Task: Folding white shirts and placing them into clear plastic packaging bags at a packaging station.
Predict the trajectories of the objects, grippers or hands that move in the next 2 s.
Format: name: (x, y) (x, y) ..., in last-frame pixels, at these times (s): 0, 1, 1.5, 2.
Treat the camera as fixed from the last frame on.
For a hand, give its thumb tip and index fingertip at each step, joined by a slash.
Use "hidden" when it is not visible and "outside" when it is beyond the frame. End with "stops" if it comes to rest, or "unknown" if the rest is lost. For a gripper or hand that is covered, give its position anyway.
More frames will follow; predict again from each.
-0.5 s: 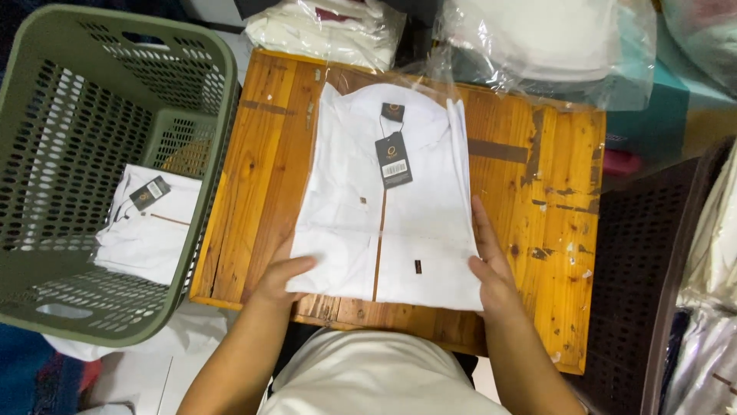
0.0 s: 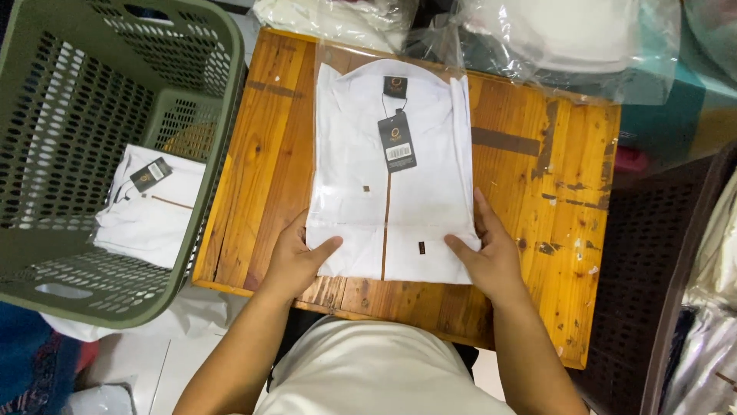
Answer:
folded white shirt with black tag: (393, 179) (396, 174) (394, 170) (387, 164)
left hand: (341, 237)/(334, 208) (354, 258)/(355, 220) (354, 226)/(325, 200) (372, 262)/(363, 232)
right hand: (450, 237)/(480, 187) (471, 257)/(478, 211) (450, 236)/(468, 208) (415, 257)/(431, 236)

